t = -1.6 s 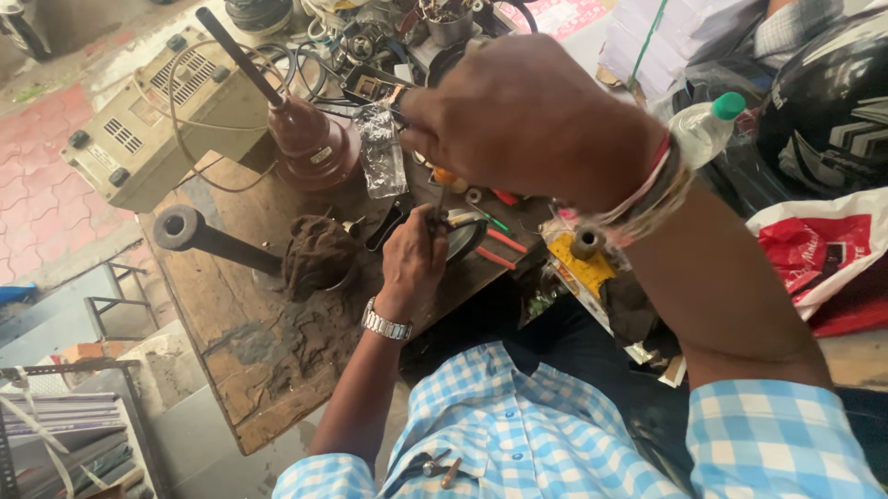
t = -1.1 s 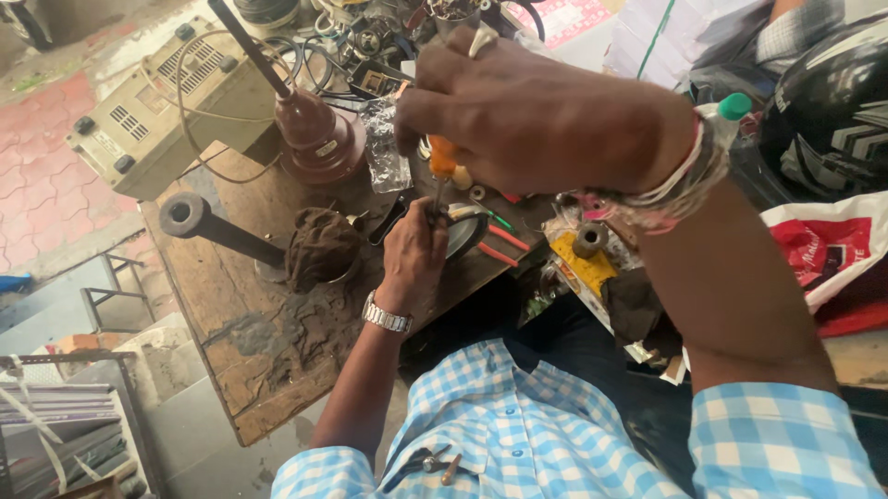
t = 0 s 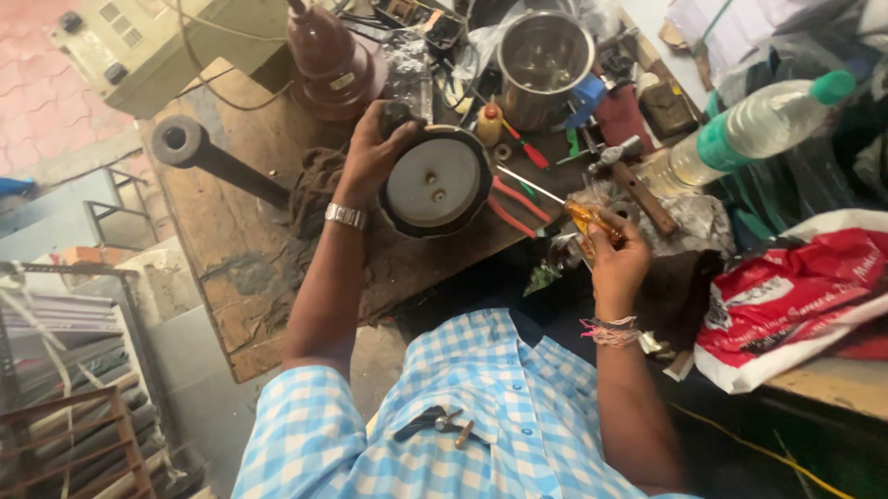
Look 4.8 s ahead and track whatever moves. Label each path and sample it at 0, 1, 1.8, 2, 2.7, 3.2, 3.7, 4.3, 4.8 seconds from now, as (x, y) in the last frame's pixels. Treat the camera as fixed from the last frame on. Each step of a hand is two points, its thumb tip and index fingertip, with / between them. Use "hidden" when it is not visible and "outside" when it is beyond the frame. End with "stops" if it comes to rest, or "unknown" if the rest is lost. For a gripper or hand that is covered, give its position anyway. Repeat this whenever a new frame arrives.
orange-handled screwdriver: (572, 209) (542, 178) stops
round metal pressure cooker lid: (434, 182) (440, 190) (443, 164) stops
short dark handle piece: (397, 116) (410, 99) (463, 180) (461, 178) (452, 172) (452, 179) (452, 179) (437, 156) (442, 163)
left hand: (414, 125)/(407, 112) (431, 119)/(424, 87) (460, 198)/(453, 167) (459, 195)/(452, 165) (455, 191)/(451, 175) (455, 192)/(447, 183) (456, 187)/(448, 179) (429, 156)/(428, 154) (439, 159)/(439, 162)
right hand: (589, 226)/(599, 213) (491, 199)/(506, 172) (468, 197)/(460, 183) (468, 189)/(459, 183) (463, 191)/(455, 184) (464, 186)/(458, 183) (467, 183)/(462, 178) stops

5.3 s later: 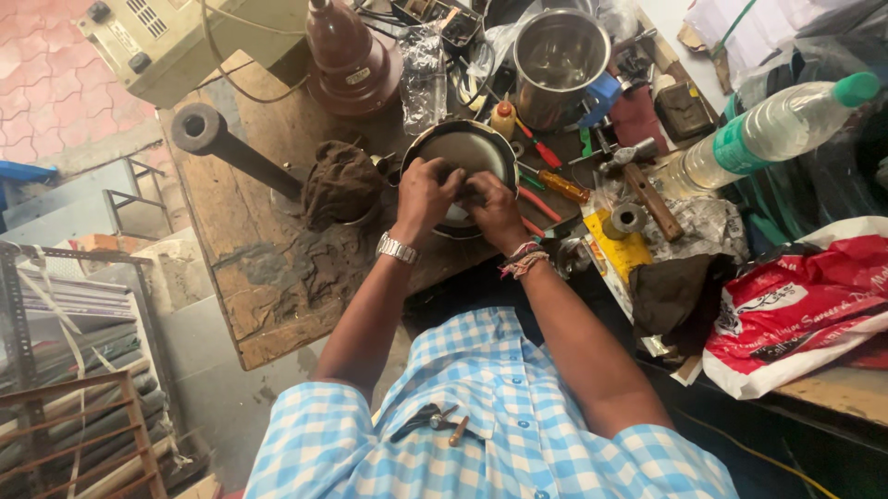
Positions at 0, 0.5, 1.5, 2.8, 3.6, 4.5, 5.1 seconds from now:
left hand: (460, 172)/(450, 169) (453, 162)/(443, 156) (406, 242)/(404, 237) (447, 213)/(443, 215) (448, 197)/(448, 195) (459, 193)/(463, 196) (400, 188)/(399, 174)
right hand: (460, 200)/(463, 187) (470, 202)/(464, 187) (470, 216)/(458, 216) (471, 195)/(469, 185) (465, 194)/(461, 193) (470, 198)/(466, 188) (467, 208)/(467, 203)

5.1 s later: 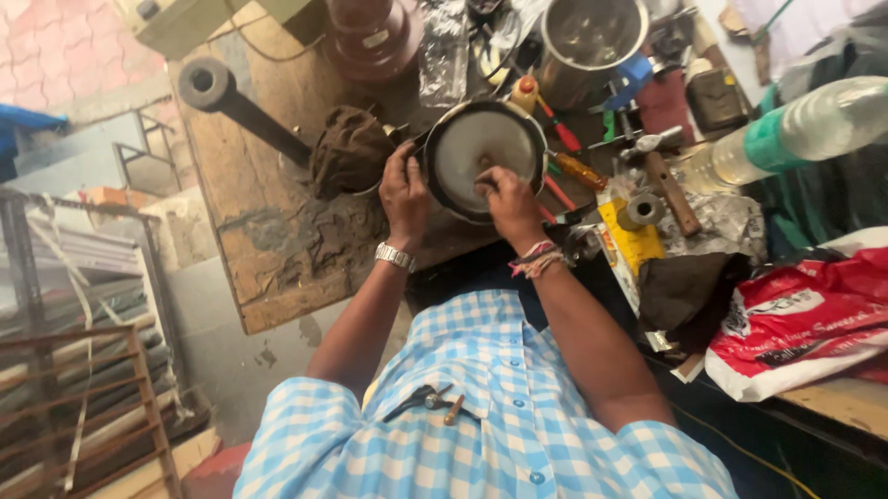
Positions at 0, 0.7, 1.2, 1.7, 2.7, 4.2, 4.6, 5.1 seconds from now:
long black plastic handle: (408, 141) (414, 165) (462, 164) (465, 176) (490, 165) (524, 152) (570, 113) (528, 88)
left hand: (412, 160)/(412, 146) (418, 182)/(402, 170) (451, 189)/(446, 163) (462, 197)/(462, 170) (483, 211)/(500, 185) (472, 128)/(451, 93) (451, 133)/(454, 113) (461, 139)/(469, 119)
right hand: (479, 185)/(480, 180) (496, 171)/(499, 165) (503, 171)/(499, 161) (496, 176)/(492, 167) (491, 177)/(485, 150) (509, 179)/(508, 161) (565, 139)/(565, 120) (513, 129)/(520, 112)

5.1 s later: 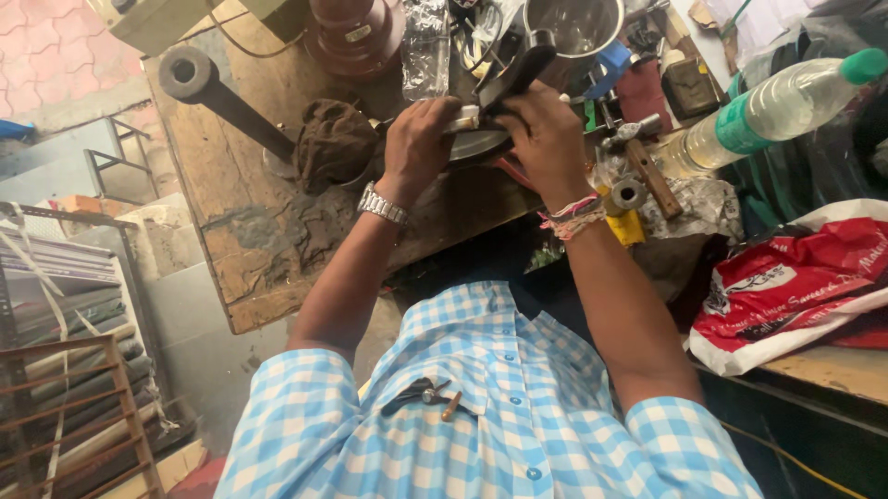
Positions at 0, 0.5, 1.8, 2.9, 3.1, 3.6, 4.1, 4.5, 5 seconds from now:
orange-handled screwdriver: (567, 154) (567, 154) (556, 138) (574, 35) (567, 40) (545, 43) (540, 34) (537, 28) (555, 13)
long black plastic handle: (516, 73) (505, 94) (488, 78) stops
left hand: (451, 128)/(458, 107) (451, 125)/(453, 102) (473, 121)/(478, 76) (484, 122)/(487, 87) stops
right hand: (502, 116)/(508, 98) (492, 125)/(494, 110) (577, 154)/(575, 132) (620, 27)/(626, 67) (610, 44)/(603, 41) (578, 22)/(583, 28) (567, 16)/(575, 10) (550, 19)/(578, 15) (531, 30)/outside

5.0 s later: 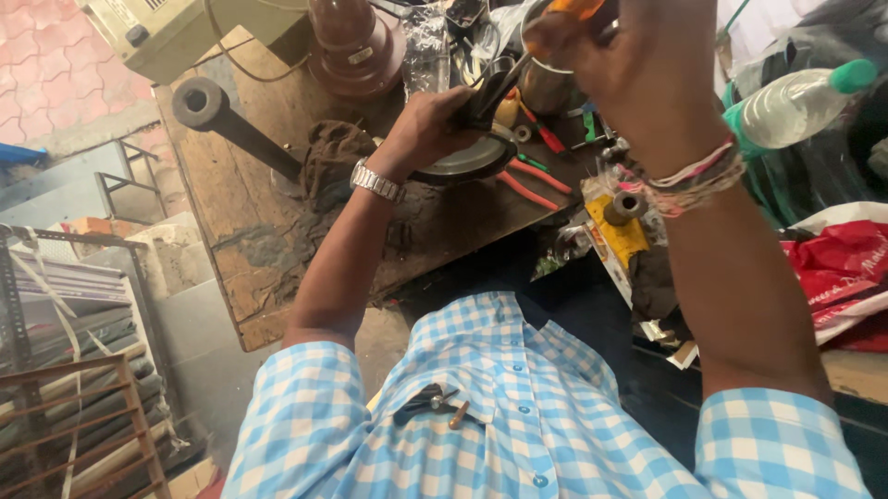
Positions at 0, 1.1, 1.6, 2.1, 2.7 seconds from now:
right hand: (525, 44)/(569, 13) (526, 33)/(557, 24) (535, 29)/(574, 6) (562, 24)/(572, 19) (573, 40)/(574, 25)

